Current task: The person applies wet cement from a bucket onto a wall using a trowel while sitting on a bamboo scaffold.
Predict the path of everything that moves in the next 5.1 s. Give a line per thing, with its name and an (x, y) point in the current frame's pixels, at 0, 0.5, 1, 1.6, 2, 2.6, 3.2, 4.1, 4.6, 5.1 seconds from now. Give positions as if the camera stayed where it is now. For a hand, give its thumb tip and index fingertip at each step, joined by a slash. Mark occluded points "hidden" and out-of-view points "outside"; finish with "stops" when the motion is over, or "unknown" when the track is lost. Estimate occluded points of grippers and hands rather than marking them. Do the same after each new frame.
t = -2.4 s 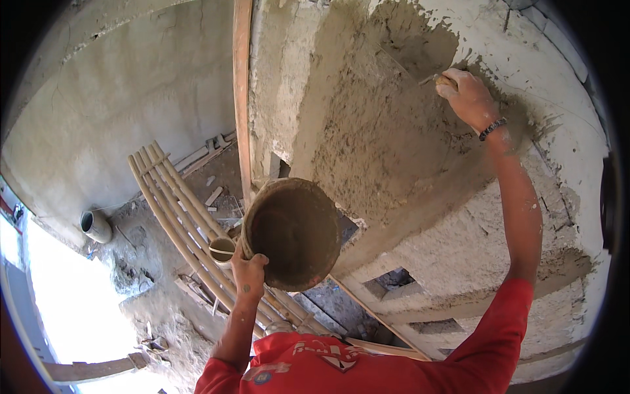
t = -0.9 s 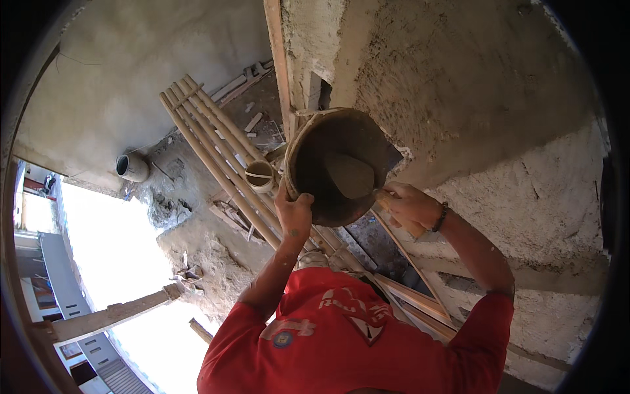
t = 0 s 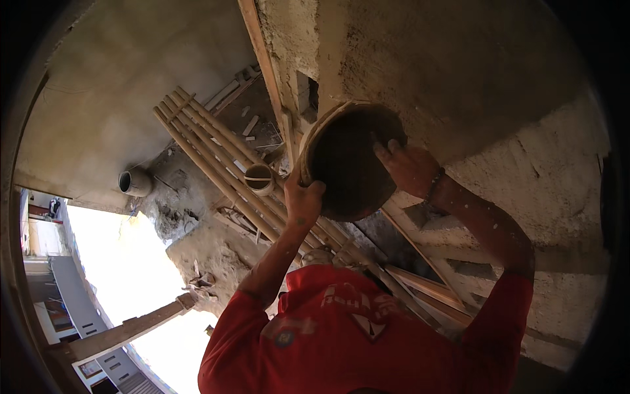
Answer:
cement-coated bucket: (350, 162) (356, 169) (364, 168) (356, 161) (344, 169) (357, 165) (350, 152) (362, 165) (363, 162) (368, 159)
wooden-handled trowel: (374, 143) (391, 164) (389, 183) (393, 175) (431, 138) (378, 189) (348, 177) (386, 189) (386, 164) (381, 151)
left hand: (319, 186)/(311, 158) (328, 190)/(321, 163) (344, 193)/(334, 155) (323, 185)/(317, 164) (314, 192)/(308, 168) (328, 190)/(319, 167) (318, 182)/(311, 158) (331, 184)/(325, 157) (334, 183)/(327, 158) (347, 182)/(339, 158)
right hand: (391, 164)/(383, 145) (405, 179)/(401, 162) (398, 194)/(395, 185) (426, 204)/(424, 178) (476, 159)/(475, 142) (403, 215)/(398, 203) (364, 204)/(353, 183) (404, 203)/(392, 185) (398, 189)/(392, 166) (396, 180)/(393, 157)

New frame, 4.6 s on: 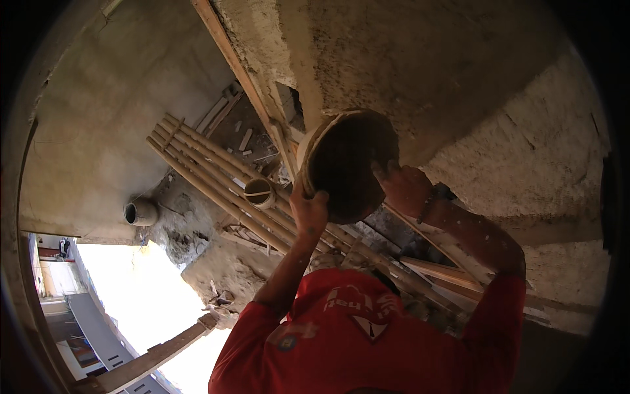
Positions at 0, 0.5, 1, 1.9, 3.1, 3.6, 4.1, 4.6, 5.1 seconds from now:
cement-coated bucket: (348, 165) (353, 163) (353, 158) (353, 168) (305, 191) (332, 175) (337, 165) (348, 176) (344, 174)
wooden-handled trowel: (373, 164) (366, 152) (384, 162) (365, 190) (498, 104) (371, 175) (342, 180) (370, 187) (366, 197)
left hand: (323, 192)/(312, 168) (335, 189)/(324, 166) (333, 194)/(316, 168) (336, 203)/(322, 168) (288, 217)/(276, 199) (308, 205)/(298, 186) (308, 192)/(300, 170) (322, 195)/(315, 172) (318, 192)/(311, 172)
right hand: (389, 187)/(380, 164) (385, 178)/(378, 155) (401, 187)/(395, 170) (372, 207)/(367, 186) (506, 122)/(502, 100) (400, 199)/(394, 183) (359, 202)/(347, 185) (387, 201)/(377, 190) (382, 210)/(375, 198)

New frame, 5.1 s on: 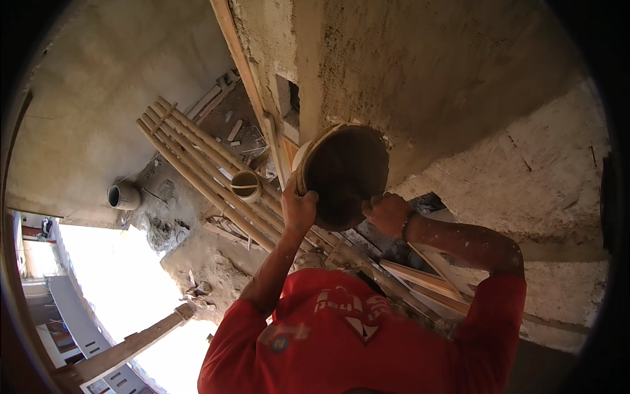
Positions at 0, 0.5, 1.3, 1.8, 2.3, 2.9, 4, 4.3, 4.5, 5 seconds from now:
cement-coated bucket: (341, 176) (337, 165) (333, 154) (330, 140) (328, 141) (320, 152) (253, 210) (286, 209) (252, 223) (165, 248)
wooden-handled trowel: (359, 201) (363, 195) (356, 180) (355, 158) (368, 140) (328, 184) (386, 95) (393, 188) (389, 219) (376, 230)
left hand: (313, 193)/(307, 172) (313, 188)/(304, 164) (316, 182)/(299, 158) (312, 180)/(295, 149) (307, 184)/(291, 150) (293, 173)/(279, 154) (248, 233)/(242, 229) (277, 224)/(276, 223) (248, 238)/(251, 235) (183, 257)/(177, 258)
right hand: (375, 216)/(369, 203) (373, 210)/(368, 195) (363, 198)/(360, 185) (363, 181)/(360, 158) (383, 160)/(377, 138) (345, 197)/(337, 186) (389, 103)/(392, 107) (389, 198)/(387, 192) (385, 220)/(381, 217) (378, 233)/(381, 235)

